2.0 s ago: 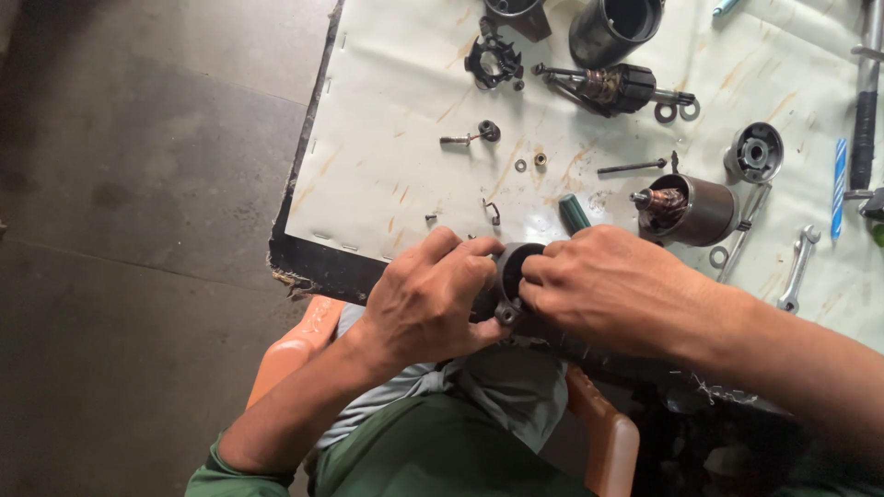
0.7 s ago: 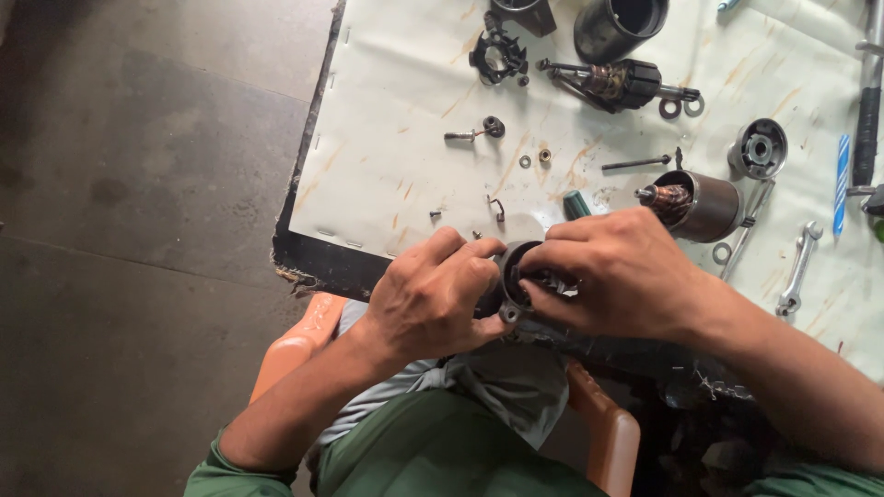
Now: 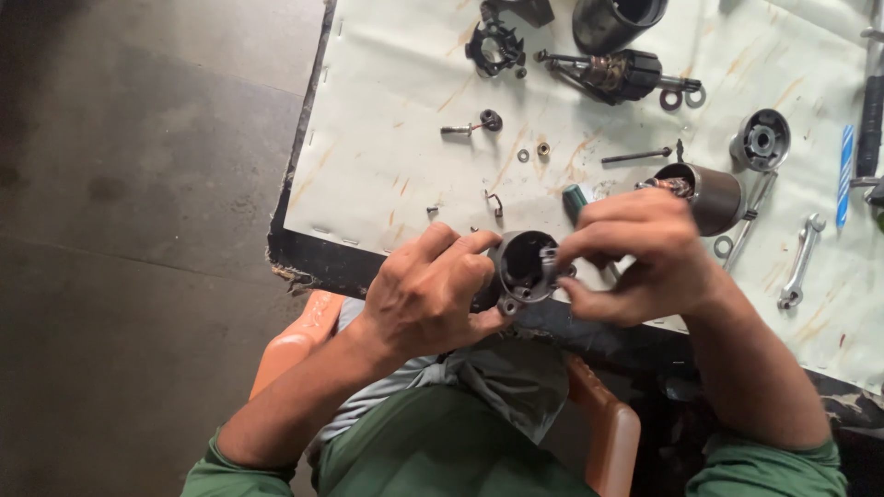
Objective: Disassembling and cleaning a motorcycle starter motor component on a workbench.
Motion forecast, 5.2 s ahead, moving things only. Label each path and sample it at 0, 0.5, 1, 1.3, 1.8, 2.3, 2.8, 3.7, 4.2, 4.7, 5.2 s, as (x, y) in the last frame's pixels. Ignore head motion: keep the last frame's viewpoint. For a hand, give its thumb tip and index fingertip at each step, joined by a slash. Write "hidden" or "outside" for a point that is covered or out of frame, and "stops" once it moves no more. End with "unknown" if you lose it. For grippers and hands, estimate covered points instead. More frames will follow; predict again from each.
grey metal motor end cap: (524, 269) (533, 269) (532, 274) (534, 279) (532, 281) (530, 279) (531, 283) (516, 290) (532, 299) (522, 315) (524, 342)
black brush holder ring: (551, 268) (617, 235) (616, 201) (622, 186) (618, 189) stops
terminal bolt with brush lead: (454, 130) (454, 130) (454, 130) (454, 130) (455, 142) (682, 181) (547, 276) (515, 234) (537, 283) (526, 314) (527, 338)
left hand: (508, 295)/(484, 264) (523, 307)/(491, 261) (526, 327)/(509, 238) (527, 326)/(505, 247) (531, 330)/(502, 247) (537, 344)/(505, 239) (525, 326)/(513, 237) (497, 318)/(504, 242) (493, 324)/(520, 294) (490, 315)/(504, 296) (504, 336)/(505, 317)
right hand: (566, 276)/(561, 263) (603, 236)/(618, 226) (613, 195)/(629, 192) (600, 180)/(619, 170) (476, 151)/(474, 127) (666, 220)/(652, 197) (558, 299)/(566, 280) (523, 264)/(542, 260) (558, 310)/(560, 273) (554, 329)/(542, 304) (520, 373)/(547, 342)

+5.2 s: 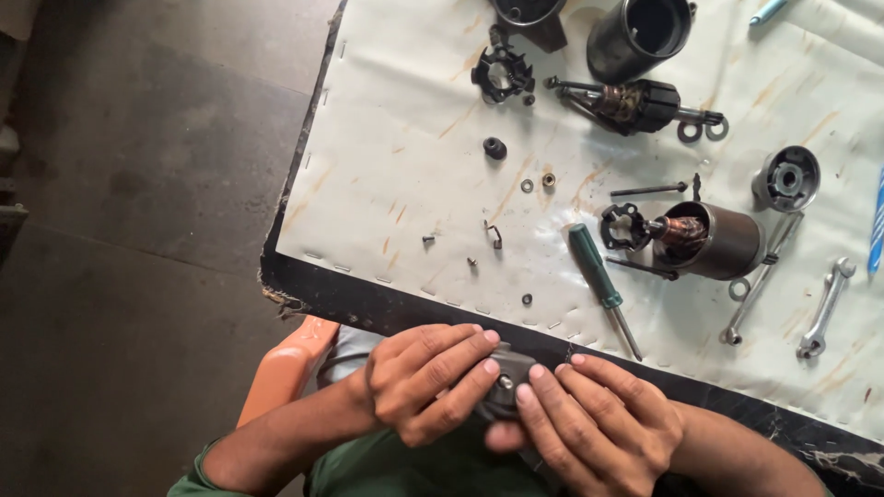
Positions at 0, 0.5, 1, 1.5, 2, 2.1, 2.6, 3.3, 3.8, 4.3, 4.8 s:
terminal bolt with brush lead: (506, 382) (499, 352) (508, 360) (502, 361) (508, 365) (508, 367) (511, 368) (508, 350) (505, 354) (501, 360) (497, 367)
small black washer: (526, 298) (526, 298) (540, 331) (506, 358) (509, 370) (512, 372) (515, 367) (508, 349) (508, 353) (504, 359) hidden
left hand: (485, 373)/(486, 356) (492, 361)/(482, 329) (491, 364)/(491, 336) (490, 370)/(489, 340) (486, 366)/(488, 340) (485, 365)/(490, 341) (488, 367)/(493, 346) (488, 353)/(493, 336) (476, 357)/(491, 339) (478, 357)/(485, 344) (474, 364)/(483, 351)
right hand: (499, 414)/(529, 384) (546, 307)/(541, 288) (545, 330)/(542, 313) (523, 368)/(519, 354) (524, 378)/(516, 361) (525, 385)/(521, 368) (526, 391)/(520, 368) (486, 397)/(519, 349) (482, 391)/(519, 349) (490, 385)/(513, 355) (491, 382)/(511, 355)

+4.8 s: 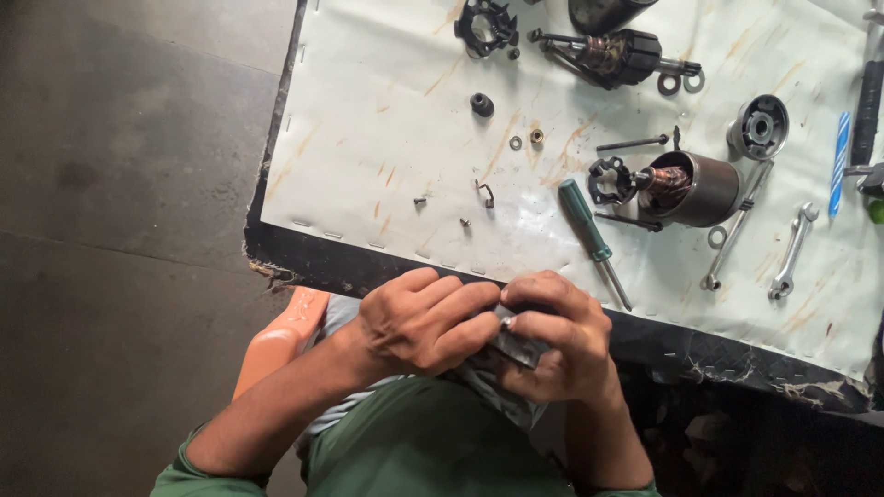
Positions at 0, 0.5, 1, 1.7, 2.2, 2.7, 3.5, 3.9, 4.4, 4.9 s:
grey metal motor end cap: (514, 340) (497, 368) (492, 379) (482, 383) (492, 372) (500, 347) (509, 353) (502, 340) (505, 328) (501, 302)
terminal bolt with brush lead: (507, 323) (502, 348) (494, 372) (490, 377) (502, 359) (507, 335) (506, 321) (497, 309) (498, 299) (501, 285)
left hand: (479, 325)/(489, 311) (478, 335)/(485, 322) (477, 344)/(472, 342) (471, 345)/(467, 347) (472, 346)/(483, 334) (478, 332)/(494, 327) (485, 333)/(495, 317) (481, 324)/(482, 309) (483, 314)/(475, 299) (494, 295)/(455, 289)
right hand: (495, 344)/(517, 313) (492, 411)/(510, 345) (486, 413)/(519, 356) (480, 420)/(497, 371) (491, 419)/(502, 352) (490, 371)/(513, 339) (499, 383)/(516, 333) (499, 375)/(514, 311) (558, 314)/(563, 248) (513, 115)/(483, 81)

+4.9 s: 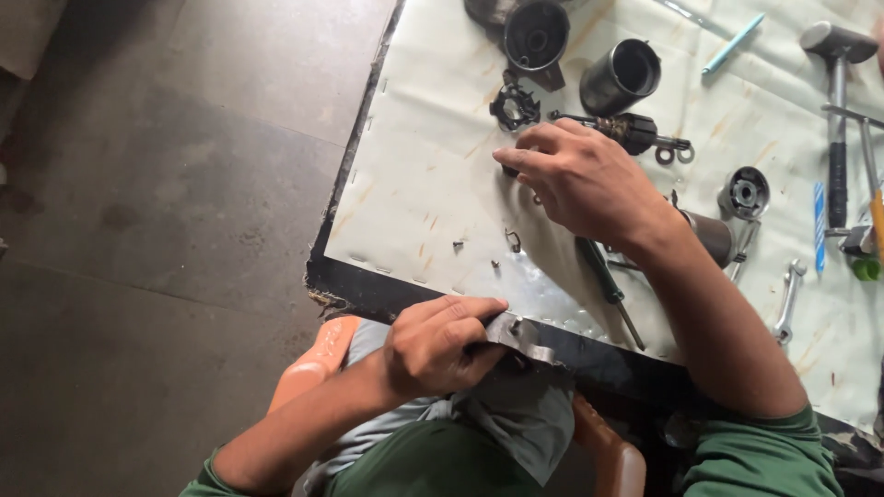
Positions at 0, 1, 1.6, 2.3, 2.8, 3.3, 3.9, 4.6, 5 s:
grey metal motor end cap: (517, 341) (515, 336) (512, 339) (511, 370) (509, 377) stops
terminal bolt with brush lead: (517, 326) (518, 321) (514, 321) (526, 330) hidden hidden hidden (536, 349) (543, 356)
black bushing with nut: (510, 168) (531, 168) (572, 214) (546, 322) (535, 342) (530, 342) (522, 339) (521, 342) (525, 350)
left hand: (509, 335)/(477, 328) (509, 333)/(474, 325) (505, 331)/(473, 327) (502, 352)/(501, 327) (504, 364)/(505, 339) stops
right hand: (523, 182)/(498, 154) (525, 185)/(527, 165) (565, 230)/(561, 213) (553, 332)/(539, 315) (548, 349)/(533, 331) (541, 356)/(528, 332) (519, 352)/(536, 331) (608, 362)/(536, 327) (540, 347)/(526, 327)

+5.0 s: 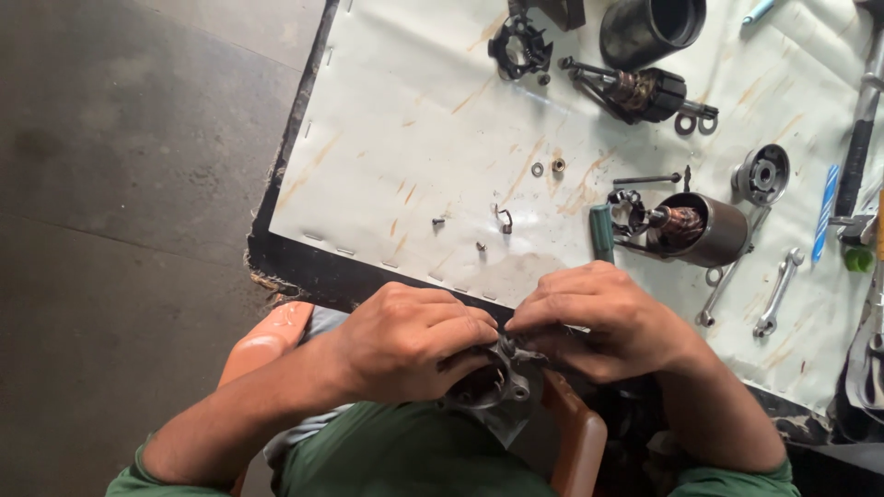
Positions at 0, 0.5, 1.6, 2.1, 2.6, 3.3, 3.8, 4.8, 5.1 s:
grey metal motor end cap: (488, 377) (494, 370) hidden (492, 346) (664, 218) (676, 271) (677, 277) (671, 267) (677, 271)
terminal bolt with brush lead: (533, 358) hidden hidden (487, 342) (659, 196) (694, 253) (695, 258) (687, 248) (698, 258)
black bushing with nut: (514, 349) (518, 347) hidden (487, 343) (658, 201) (689, 255) (690, 260) (681, 250) (690, 260)
silver open-end wrench: (779, 293) (779, 293) (779, 293) (779, 293) (840, 329) (833, 195) (782, 194) (782, 183) (770, 182)
right hand: (531, 347)/(518, 324) (553, 341)/(537, 321) outside (793, 306)/(784, 305) (814, 325)/(832, 335) (758, 235)/(783, 194) (729, 243)/(744, 203) (735, 225)/(740, 183) (739, 222)/(734, 197)

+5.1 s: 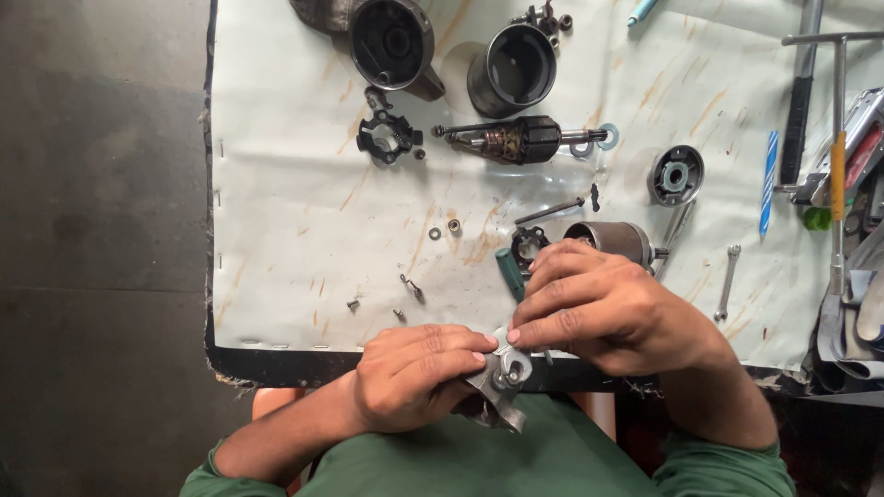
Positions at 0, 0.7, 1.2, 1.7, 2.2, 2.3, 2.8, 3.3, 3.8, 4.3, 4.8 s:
grey metal motor end cap: (492, 392) (495, 380) (495, 398) (484, 353) (492, 393) (491, 397) (488, 376) (479, 357) (481, 380) (477, 364) (480, 366)
terminal bolt with brush lead: (512, 376) (508, 361) (516, 380) (506, 342) (504, 379) (505, 383) (499, 357) (486, 341) (493, 362) (486, 347) (489, 348)
black bushing with nut: (506, 378) (502, 364) (509, 382) (497, 345) (497, 380) (498, 385) (494, 359) (481, 345) (486, 365) (479, 350) (482, 353)
silver open-end wrench: (524, 347) (544, 340) (518, 350) (549, 371) (541, 350) (525, 350) (527, 337) (533, 360) (494, 343) (505, 343) (507, 344)
left hand: (482, 370)/(474, 353) (475, 360)/(469, 346) (486, 378)/(479, 358) (451, 340)/(458, 331) (476, 365)/(467, 355) (479, 368)/(469, 357) (470, 354)/(462, 341) (453, 336)/(443, 331) (462, 353)/(453, 344) (458, 342)/(445, 334) (461, 346)/(449, 335)
right hand: (545, 341)/(518, 340) (552, 338)/(535, 313) (548, 336)/(508, 348) (543, 394)/(533, 349) (545, 347)/(527, 326) (538, 340)/(514, 332) (538, 355)/(509, 335) (544, 358)/(532, 323) (530, 324)/(484, 326) (533, 365)/(499, 340) (535, 349)/(512, 318)

